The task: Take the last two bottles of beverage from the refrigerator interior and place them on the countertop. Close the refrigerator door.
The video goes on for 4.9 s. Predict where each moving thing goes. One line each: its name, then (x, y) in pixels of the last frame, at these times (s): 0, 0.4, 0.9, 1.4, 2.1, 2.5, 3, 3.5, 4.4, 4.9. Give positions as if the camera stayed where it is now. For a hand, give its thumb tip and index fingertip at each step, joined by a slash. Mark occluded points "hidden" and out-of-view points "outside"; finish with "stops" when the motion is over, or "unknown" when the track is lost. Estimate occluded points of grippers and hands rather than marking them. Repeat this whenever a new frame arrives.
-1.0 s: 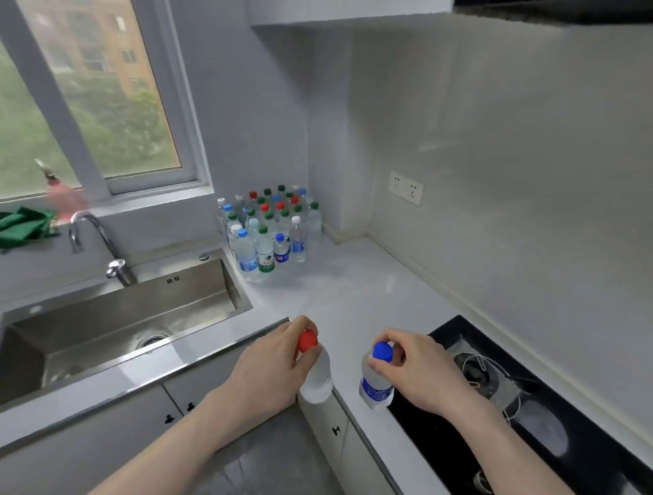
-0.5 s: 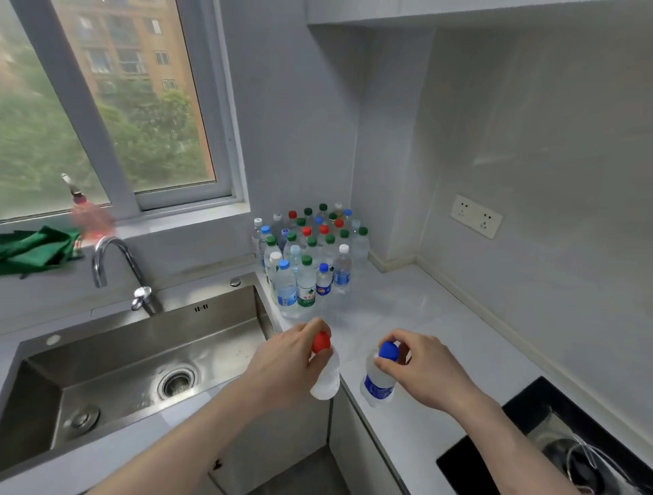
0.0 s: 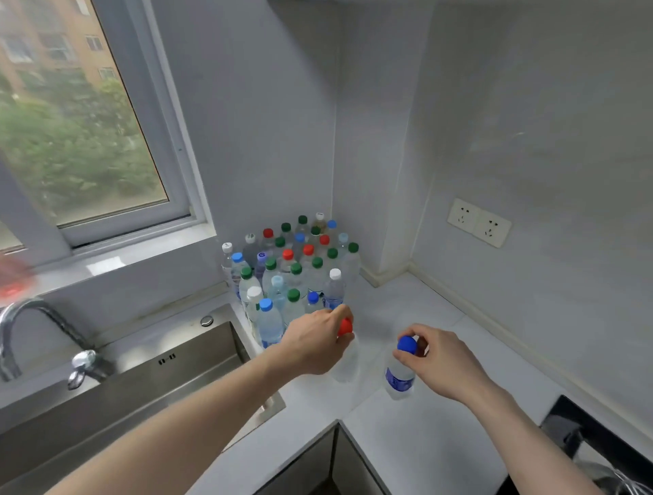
clear bottle with red cap: (345, 353) (366, 302) hidden hidden hidden hidden (345, 286) (345, 286) hidden hidden
small bottle with blue cap and blue label: (401, 368) (396, 308) (388, 289) (365, 281) (365, 283) (363, 283) (363, 283) (363, 283) hidden hidden
left hand: (352, 328)/(346, 322) (369, 279)/(364, 272) (353, 273)/(355, 267) (343, 266)/(347, 267) (349, 263)/(348, 263) (357, 254)/(352, 245) (354, 294)/(359, 277) (395, 417)/(420, 397) unknown
right hand: (398, 352)/(403, 349) (393, 298)/(398, 296) (388, 277)/(391, 276) (367, 271)/(371, 270) (374, 274)/(368, 272) (380, 277)/(374, 257) (395, 308)/(398, 282) outside/(501, 453) unknown

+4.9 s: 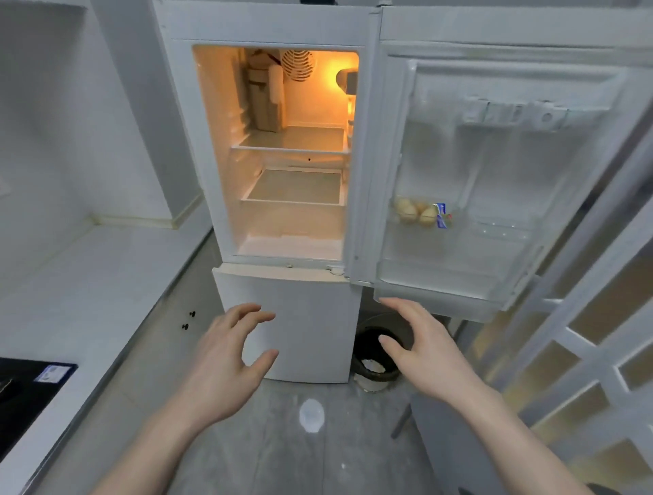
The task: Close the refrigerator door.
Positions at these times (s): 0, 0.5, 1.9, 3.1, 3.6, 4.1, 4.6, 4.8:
white upper refrigerator door: (495, 171) (495, 171) (498, 181) (479, 220) (374, 182) (290, 170) (271, 153) (263, 144)
left hand: (274, 349)/(274, 316) (309, 294)/(307, 272) (378, 365)/(370, 340) (483, 383)/(462, 340) (377, 341)/(343, 308) (210, 291)/(207, 276) (156, 238)/(158, 222) (150, 220)/(152, 206)
right hand: (384, 337)/(380, 299) (426, 294)/(425, 275) (477, 323)/(467, 304) (551, 324)/(552, 291) (414, 303)/(403, 280) (324, 256)/(319, 219) (293, 209)/(294, 168) (282, 201)/(285, 156)

